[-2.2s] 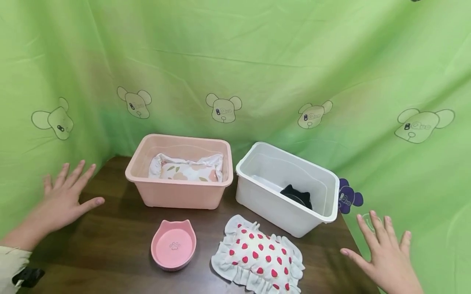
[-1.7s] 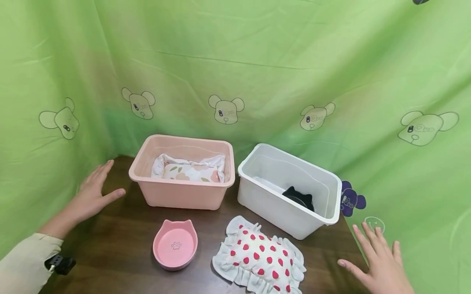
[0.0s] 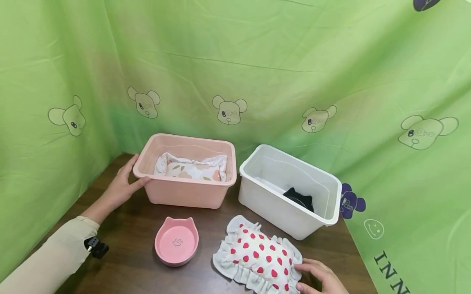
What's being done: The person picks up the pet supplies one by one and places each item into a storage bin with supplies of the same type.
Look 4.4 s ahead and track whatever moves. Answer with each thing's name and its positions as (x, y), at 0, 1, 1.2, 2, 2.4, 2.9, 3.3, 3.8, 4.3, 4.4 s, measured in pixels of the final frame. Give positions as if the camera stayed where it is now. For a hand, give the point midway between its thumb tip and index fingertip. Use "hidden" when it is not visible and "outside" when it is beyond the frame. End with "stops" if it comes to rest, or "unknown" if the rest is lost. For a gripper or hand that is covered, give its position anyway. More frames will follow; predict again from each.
white ruffled pillow with red strawberry print: (259, 256) (256, 254) (255, 253) (251, 237) (250, 225) (252, 213) (254, 202) (245, 175) stops
right hand: (308, 275) (295, 267) (295, 265) (293, 247) (295, 235) (300, 219) (305, 208) (294, 179) stops

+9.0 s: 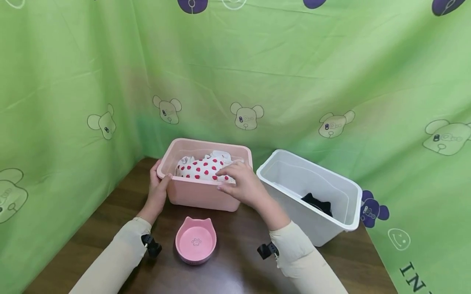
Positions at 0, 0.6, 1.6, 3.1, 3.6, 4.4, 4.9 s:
pink cat-shaped pet bowl: (196, 241) (196, 241) (196, 241) (195, 240) (200, 238) (214, 226) (228, 218)
right hand: (229, 181) (229, 202) (221, 215) (219, 220) (223, 218) (233, 204) (245, 197)

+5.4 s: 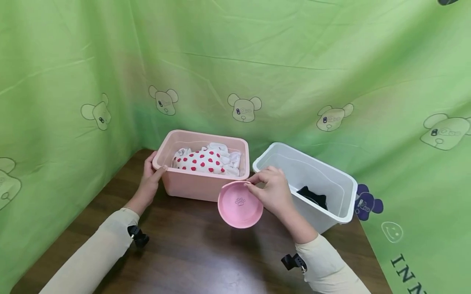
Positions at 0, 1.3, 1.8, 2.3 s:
pink cat-shaped pet bowl: (241, 204) (286, 168) (294, 159) (292, 162)
right hand: (258, 184) (304, 149) (313, 142) (309, 146)

